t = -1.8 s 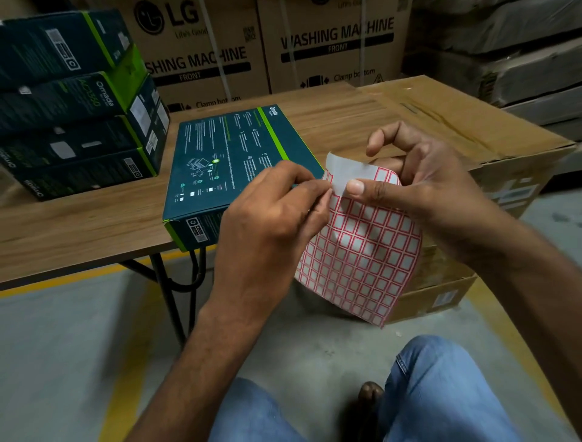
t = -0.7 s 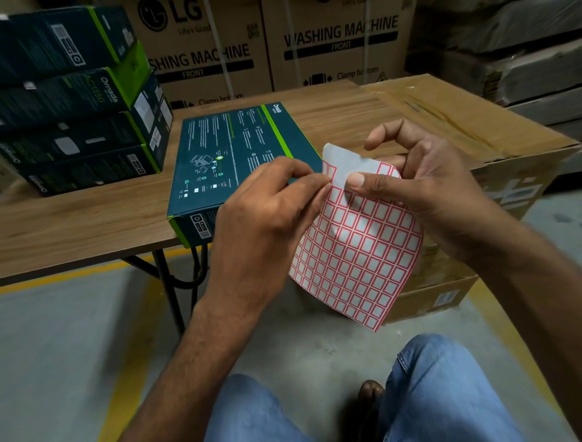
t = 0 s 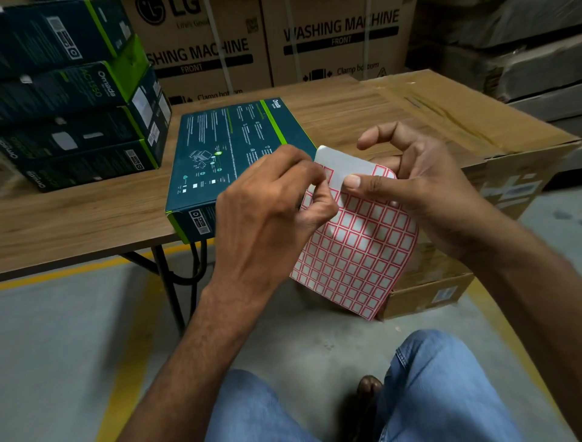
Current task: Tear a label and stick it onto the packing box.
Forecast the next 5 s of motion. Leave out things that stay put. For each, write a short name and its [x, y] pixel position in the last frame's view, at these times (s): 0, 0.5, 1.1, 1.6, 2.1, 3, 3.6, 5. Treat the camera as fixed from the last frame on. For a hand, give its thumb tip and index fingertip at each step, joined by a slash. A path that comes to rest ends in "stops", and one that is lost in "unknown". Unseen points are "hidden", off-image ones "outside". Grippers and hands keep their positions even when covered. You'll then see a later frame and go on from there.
sheet of red-bordered labels: [356, 237] [352, 237] [351, 238] [348, 232] [350, 229] [376, 169] [384, 154] [380, 160]
small red-bordered label: hidden hidden hidden hidden [334, 175] [313, 131] [328, 117] [248, 180]
left hand: [316, 179]/[311, 180] [319, 182]/[313, 170] [315, 180]/[307, 181] [303, 177]/[296, 177] [318, 177]/[311, 174] [309, 131]/[310, 139] [323, 121]/[327, 127] [237, 181]/[237, 183]
right hand: [349, 181]/[356, 141] [350, 177]/[354, 130] [342, 184]/[350, 134] [347, 182]/[352, 129] [348, 177]/[351, 123] [384, 121]/[387, 105] [382, 117]/[378, 110] [282, 178]/[282, 167]

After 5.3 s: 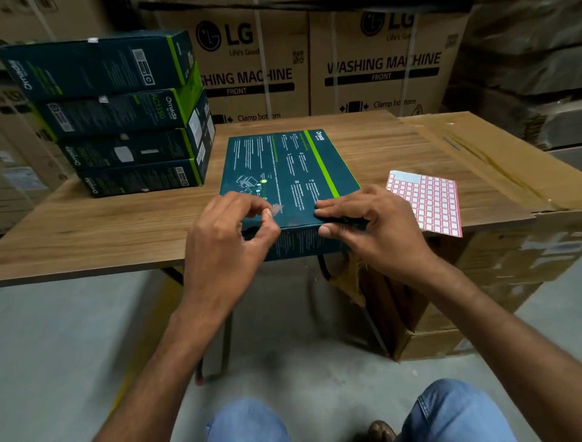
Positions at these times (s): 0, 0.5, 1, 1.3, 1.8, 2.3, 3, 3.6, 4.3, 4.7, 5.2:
small red-bordered label: [276, 209] [242, 224] [250, 228] [247, 228] [261, 224] [287, 218] [287, 217] [290, 222] [289, 225] stops
teal and green Omada box: [286, 187] [268, 191] [267, 193] [270, 191] [275, 190] [283, 186] [278, 186] stops
left hand: [263, 213]/[263, 214] [226, 229]/[224, 228] [240, 234]/[239, 231] [235, 222]/[247, 210] [251, 230]/[263, 205] [269, 230]/[261, 208] [270, 229]/[267, 211] [271, 227]/[267, 213] [274, 233]/[267, 213] [275, 234]/[267, 214] [283, 238]/[268, 214]
right hand: [319, 229]/[318, 208] [274, 239]/[278, 224] [275, 237]/[280, 222] [277, 237]/[281, 221] [302, 236]/[295, 217] [299, 208]/[296, 206] [287, 202]/[291, 213] [293, 213]/[294, 216] [286, 214]/[292, 214] stops

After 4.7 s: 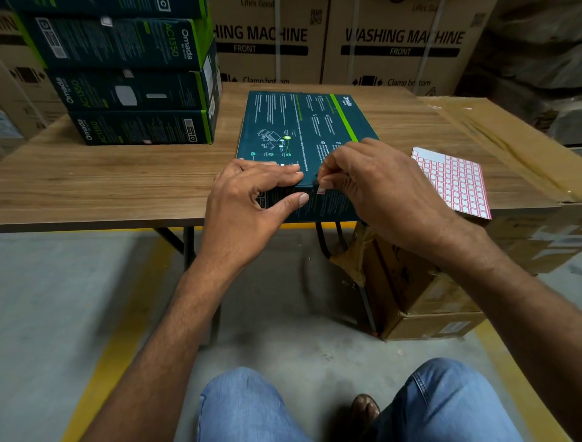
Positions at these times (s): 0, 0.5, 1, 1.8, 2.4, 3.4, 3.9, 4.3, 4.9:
left hand: [305, 197]/[296, 175] [314, 202]/[297, 175] [319, 199]/[297, 174] [318, 195]/[297, 175] [303, 201]/[292, 170] [299, 203]/[289, 172] [300, 201]/[290, 172] [298, 199]/[282, 178] [295, 199]/[281, 178]
right hand: [326, 176]/[325, 177] [324, 175]/[325, 176] [324, 174]/[323, 175] [322, 172]/[319, 147] [323, 186]/[318, 174] [326, 192]/[325, 174] [323, 192]/[322, 175] stops

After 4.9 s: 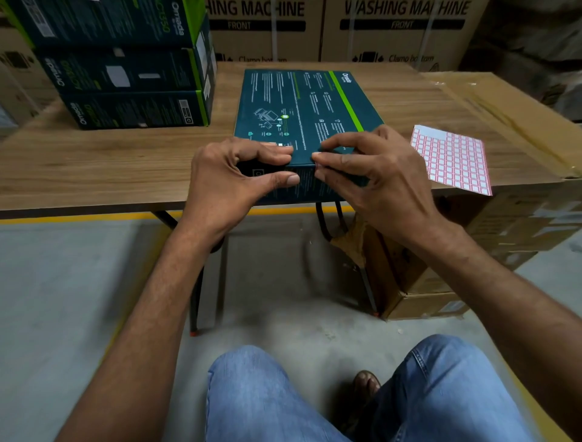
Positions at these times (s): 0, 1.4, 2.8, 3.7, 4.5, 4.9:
small red-bordered label: [317, 164] [317, 167] [309, 71] [303, 95] [291, 53] [252, 37]
teal and green Omada box: [306, 128] [314, 129] [324, 94] outside [321, 30] [309, 35]
left hand: [294, 178]/[280, 157] [281, 143]/[258, 128] [218, 29]/[239, 53] [255, 48]/[204, 0] [292, 57]/outside outside/[228, 60]
right hand: [323, 166]/[319, 152] [357, 139]/[377, 113] [400, 63]/[393, 71] [414, 43]/[393, 26] [404, 38]/[374, 44] [367, 49]/[357, 39]

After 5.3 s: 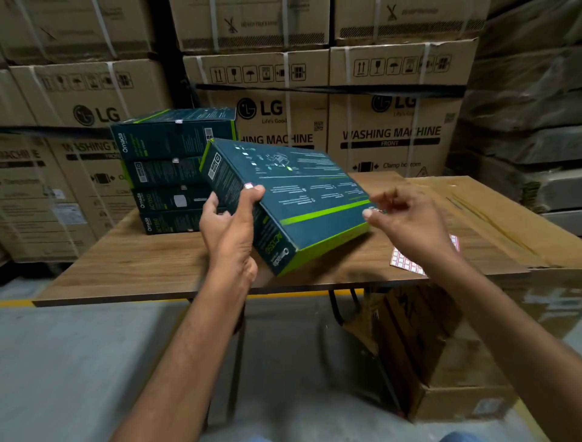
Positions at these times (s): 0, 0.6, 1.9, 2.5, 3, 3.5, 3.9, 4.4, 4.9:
small red-bordered label: [248, 186] [214, 176] hidden hidden hidden hidden hidden hidden hidden
teal and green Omada box: [286, 200] [281, 163] [316, 202] [320, 245] [315, 240] [317, 237] stops
left hand: [262, 191]/[236, 183] [223, 180]/[197, 104] [267, 195]/[263, 192] [261, 237]/[264, 225] [310, 285]/[308, 258] [309, 275]/[305, 252] [312, 274]/[307, 243] [307, 261]/[306, 244] [310, 274]/[305, 243]
right hand: [362, 210]/[369, 204] [323, 154]/[317, 72] [355, 176]/[356, 182] [347, 225]/[358, 216] [339, 266]/[339, 253] [342, 275]/[338, 247] [343, 275]/[337, 243] stops

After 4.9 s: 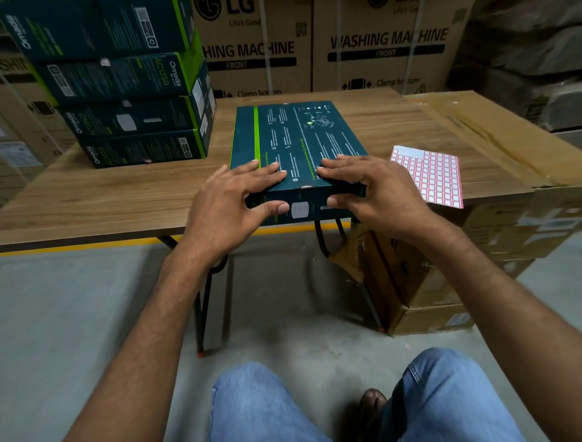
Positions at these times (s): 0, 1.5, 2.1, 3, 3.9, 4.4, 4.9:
sheet of red-bordered labels: [429, 176] [440, 177] [444, 168] [412, 206] [401, 208] [397, 211] [416, 204]
left hand: [288, 203]/[282, 167] [428, 176]/[428, 143] [396, 143]/[388, 131] [397, 167]/[407, 155] [400, 155]/[410, 145] [392, 160]/[405, 152] [392, 150]/[394, 133]
right hand: [330, 200]/[320, 163] [448, 202]/[474, 180] [480, 212]/[476, 183] [427, 161]/[423, 142] [420, 153]/[416, 136] [424, 149]/[423, 133] [435, 147]/[448, 116]

